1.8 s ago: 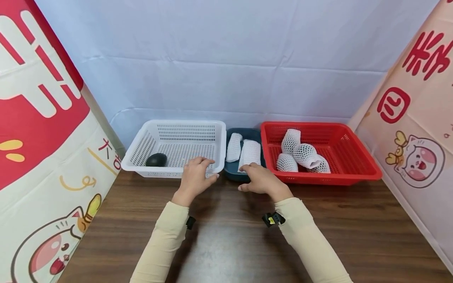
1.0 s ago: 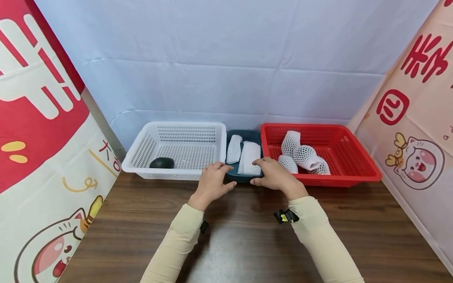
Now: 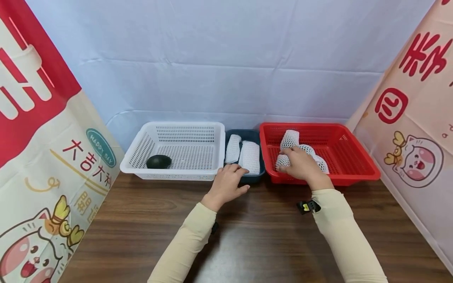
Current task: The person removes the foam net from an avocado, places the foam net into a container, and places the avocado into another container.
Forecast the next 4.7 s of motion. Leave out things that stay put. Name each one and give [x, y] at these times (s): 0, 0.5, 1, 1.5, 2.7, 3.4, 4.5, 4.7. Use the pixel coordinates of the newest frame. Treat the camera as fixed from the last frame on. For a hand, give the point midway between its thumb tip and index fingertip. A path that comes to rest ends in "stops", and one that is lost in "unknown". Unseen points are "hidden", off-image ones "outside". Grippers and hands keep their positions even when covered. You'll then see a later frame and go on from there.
white foam net: [307, 150] [307, 150] [307, 150] [301, 154] [300, 154] [301, 154] [297, 151] [293, 152]
dark green avocado: [306, 150] [306, 150] [306, 150] [301, 152] [299, 153] [300, 153] [296, 149] [292, 151]
left hand: [253, 178] [260, 178] [264, 177] [269, 175] [275, 174] [276, 174] [265, 168] [263, 171]
right hand: [284, 161] [295, 157] [300, 152] [303, 150] [302, 152] [302, 149] [301, 146] [298, 149]

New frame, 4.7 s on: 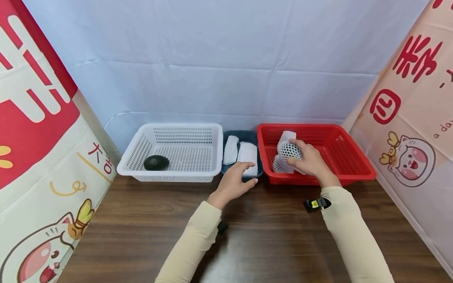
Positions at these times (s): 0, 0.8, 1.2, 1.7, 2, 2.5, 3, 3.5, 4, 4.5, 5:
white foam net: [290, 153] [281, 164] [276, 171] [270, 178] [264, 184] [258, 192] [251, 197] [248, 199] [245, 202] stops
dark green avocado: [289, 152] [278, 162] [272, 168] [267, 176] [260, 183] [254, 191] [248, 197] [245, 199] [243, 202] stops
left hand: [260, 172] [254, 179] [250, 184] [244, 189] [244, 187] [246, 189] [245, 195] [242, 198] [242, 201] stops
right hand: [295, 150] [288, 159] [284, 165] [279, 174] [275, 182] [269, 188] [261, 193] [257, 196] [255, 198] stops

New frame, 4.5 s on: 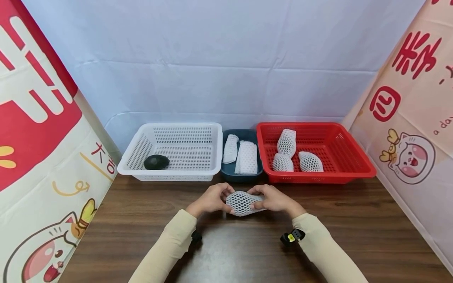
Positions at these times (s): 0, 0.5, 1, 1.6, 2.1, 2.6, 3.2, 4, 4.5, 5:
right hand: [254, 200] [255, 199] [271, 196] [271, 202] [267, 198] [266, 206] stops

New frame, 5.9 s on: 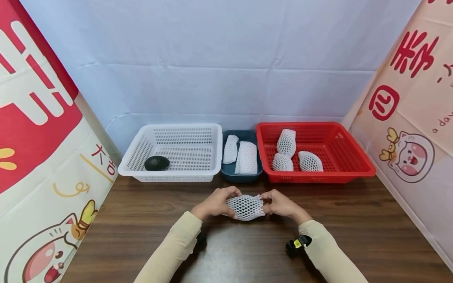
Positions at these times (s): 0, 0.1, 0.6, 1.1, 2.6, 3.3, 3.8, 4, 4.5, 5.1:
dark green avocado: [245, 208] [244, 208] [246, 205] [247, 205] [247, 206] [247, 206] [249, 206] [250, 206] [253, 206] [254, 206]

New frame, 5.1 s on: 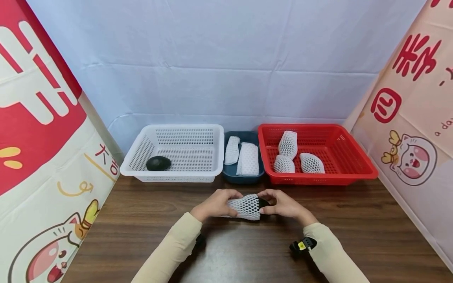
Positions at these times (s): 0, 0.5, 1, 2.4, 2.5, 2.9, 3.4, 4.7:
white foam net: [243, 208] [244, 208] [242, 209] [230, 202] [231, 200] [228, 188] [234, 174] [234, 153]
dark green avocado: [256, 207] [255, 206] [257, 206] [265, 202] [267, 202] [276, 201] [286, 197] [302, 198]
left hand: [246, 207] [250, 207] [249, 208] [233, 196] [233, 193] [229, 182] [236, 172] [239, 153]
right hand: [264, 202] [260, 205] [259, 205] [272, 198] [275, 198] [284, 198] [293, 195] [311, 196]

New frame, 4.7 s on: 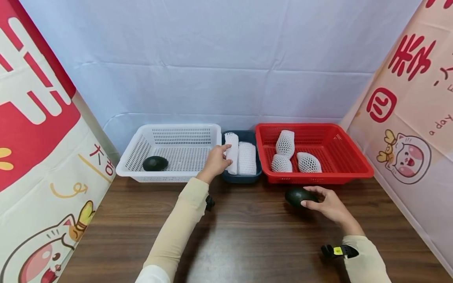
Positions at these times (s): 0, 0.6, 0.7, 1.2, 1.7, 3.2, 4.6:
dark green avocado: [299, 197] [310, 198] [310, 199] [308, 200] [300, 198] [268, 189] [245, 180]
left hand: [237, 153] [242, 152] [243, 153] [245, 157] [244, 168] [218, 174] [198, 176]
right hand: [308, 195] [318, 196] [319, 196] [317, 197] [308, 196] [276, 188] [253, 179]

